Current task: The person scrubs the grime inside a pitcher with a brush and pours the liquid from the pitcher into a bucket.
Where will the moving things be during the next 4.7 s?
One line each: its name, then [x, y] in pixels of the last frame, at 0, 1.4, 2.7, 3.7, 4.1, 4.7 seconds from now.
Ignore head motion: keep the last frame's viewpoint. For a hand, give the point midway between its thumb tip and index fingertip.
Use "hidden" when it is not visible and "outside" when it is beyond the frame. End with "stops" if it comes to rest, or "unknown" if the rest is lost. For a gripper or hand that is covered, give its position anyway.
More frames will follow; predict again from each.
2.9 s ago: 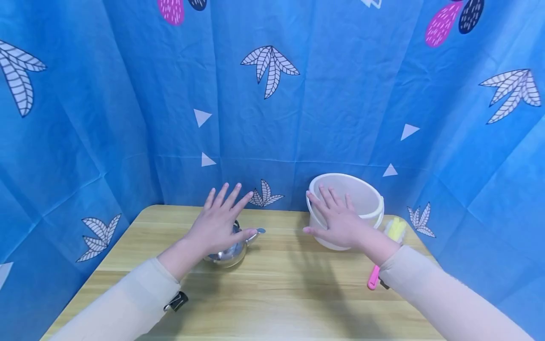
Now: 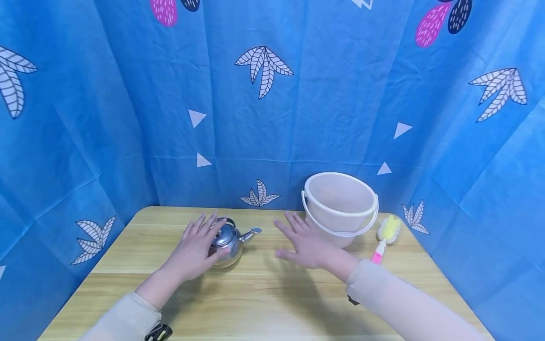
left hand: [223, 235] [208, 232] [203, 230] stops
right hand: [271, 237] [260, 239] [249, 240] unknown

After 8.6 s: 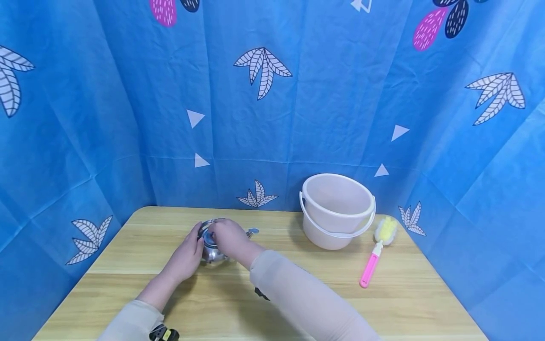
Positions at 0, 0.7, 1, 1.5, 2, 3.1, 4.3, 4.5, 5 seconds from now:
round steel teapot lid with knob: [215, 236] [216, 235] [216, 234] [217, 235] [219, 237] [233, 245] [257, 249] [260, 250] [269, 253]
right hand: [207, 237] [206, 234] [207, 232] [209, 232] [211, 235] [226, 243] [251, 249] [254, 250] [262, 251]

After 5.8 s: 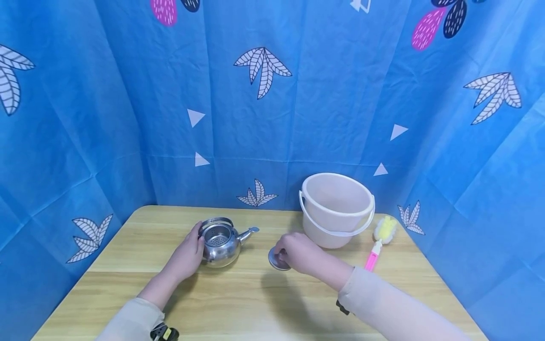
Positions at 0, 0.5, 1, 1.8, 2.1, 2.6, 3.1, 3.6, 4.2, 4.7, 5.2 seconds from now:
round steel teapot lid with knob: [280, 259] [287, 264] [295, 269] [304, 276] [309, 280] [314, 285] [317, 290] [319, 294] stops
right hand: [275, 256] [281, 262] [289, 268] [300, 276] [305, 281] [310, 285] [314, 290] [316, 293] stops

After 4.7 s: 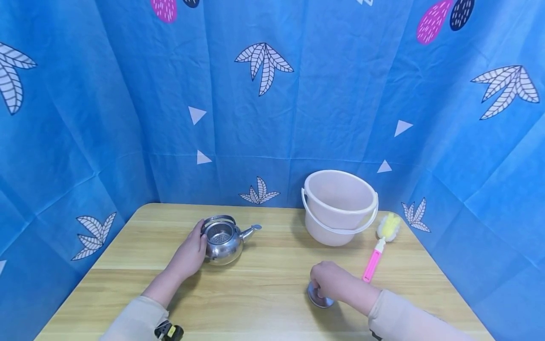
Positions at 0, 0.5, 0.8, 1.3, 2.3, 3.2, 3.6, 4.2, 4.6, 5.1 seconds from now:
right hand: [319, 293] [318, 292] [317, 292] [315, 287] [307, 278] [296, 269] [288, 265] [276, 261] [268, 256] [259, 252]

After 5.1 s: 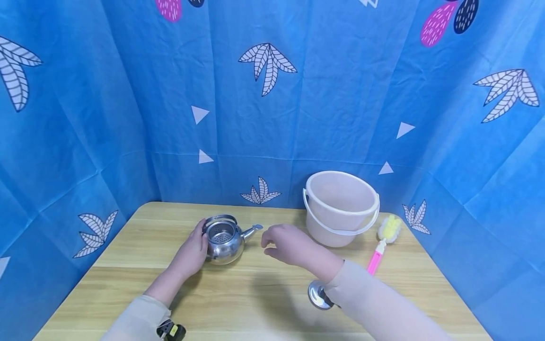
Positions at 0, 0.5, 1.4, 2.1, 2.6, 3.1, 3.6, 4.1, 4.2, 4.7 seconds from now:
right hand: [261, 251] [252, 250] [238, 247] [231, 246] [228, 247] [224, 248] [221, 251] [219, 251] [219, 251] [215, 249]

